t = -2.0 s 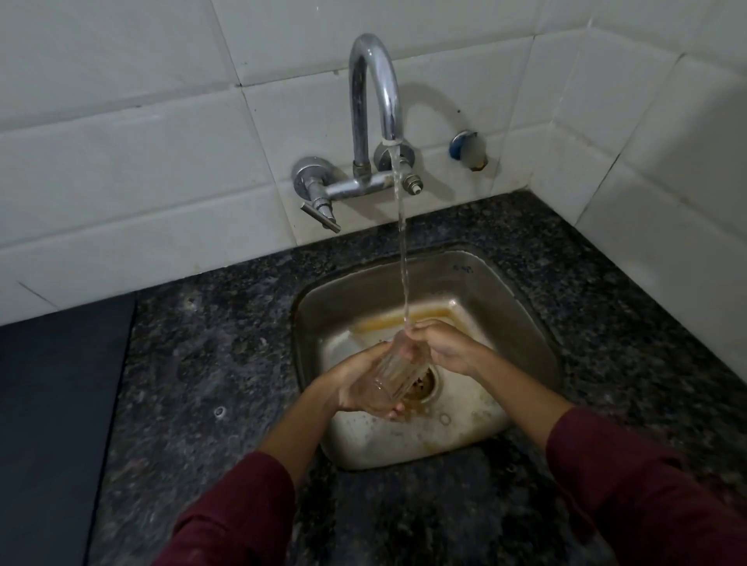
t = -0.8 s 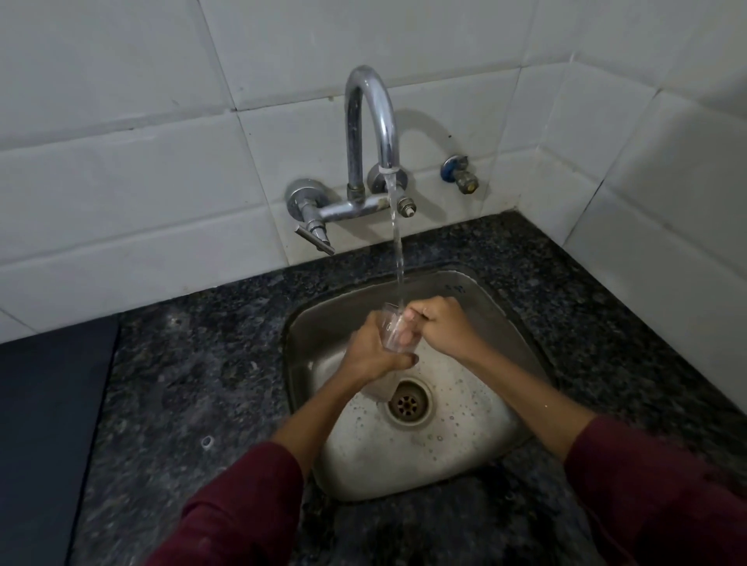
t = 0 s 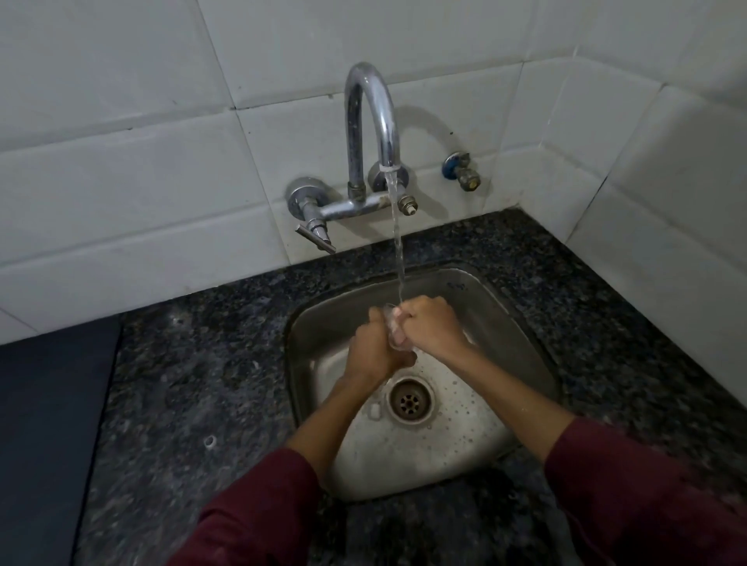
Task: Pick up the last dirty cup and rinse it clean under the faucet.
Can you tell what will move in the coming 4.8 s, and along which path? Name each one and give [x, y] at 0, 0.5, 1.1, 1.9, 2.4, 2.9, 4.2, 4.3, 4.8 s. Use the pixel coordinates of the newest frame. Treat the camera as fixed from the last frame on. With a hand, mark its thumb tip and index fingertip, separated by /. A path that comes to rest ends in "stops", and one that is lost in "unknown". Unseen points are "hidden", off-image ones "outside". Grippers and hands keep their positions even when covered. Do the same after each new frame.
clear ribbed drinking glass: [393, 336] [385, 346] [387, 345] [392, 367] [402, 371] [387, 342] [398, 342] [396, 335] [407, 329]
left hand: [414, 354]/[388, 319] [409, 345]/[411, 328] [416, 342]/[407, 315] [422, 347]/[390, 308] [403, 335]/[418, 358] [360, 285]/[380, 318] [365, 290]/[370, 311] [360, 299]/[374, 312] [396, 298]/[417, 317]
right hand: [396, 328]/[389, 326] [405, 305]/[397, 322] [402, 305]/[392, 312] [393, 316]/[388, 324] [409, 330]/[400, 327] [374, 385]/[378, 303] [391, 364]/[391, 309] [397, 361]/[391, 314] [398, 340]/[410, 304]

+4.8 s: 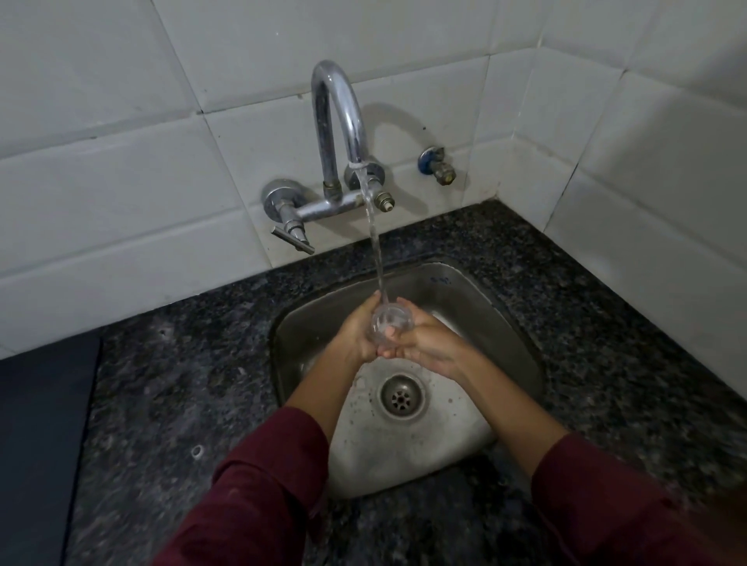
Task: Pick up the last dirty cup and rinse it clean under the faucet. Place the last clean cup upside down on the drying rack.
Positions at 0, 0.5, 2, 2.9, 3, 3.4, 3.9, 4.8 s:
clear ribbed drinking glass: [391, 324] [399, 343] [390, 348] [407, 340] [409, 337] [411, 335] [449, 332] [356, 363]
left hand: [379, 295]/[400, 312] [414, 367]/[397, 306] [411, 344]/[393, 323] [404, 360]/[399, 317] [384, 347]/[385, 311] [310, 244]/[294, 241] [307, 235]/[289, 231] [383, 396]/[355, 352]
right hand: [382, 336]/[392, 300] [417, 367]/[406, 319] [407, 356]/[391, 339] [395, 366]/[400, 307] [401, 371]/[406, 311] [420, 359]/[407, 313] [450, 357]/[430, 315] [327, 371]/[346, 334]

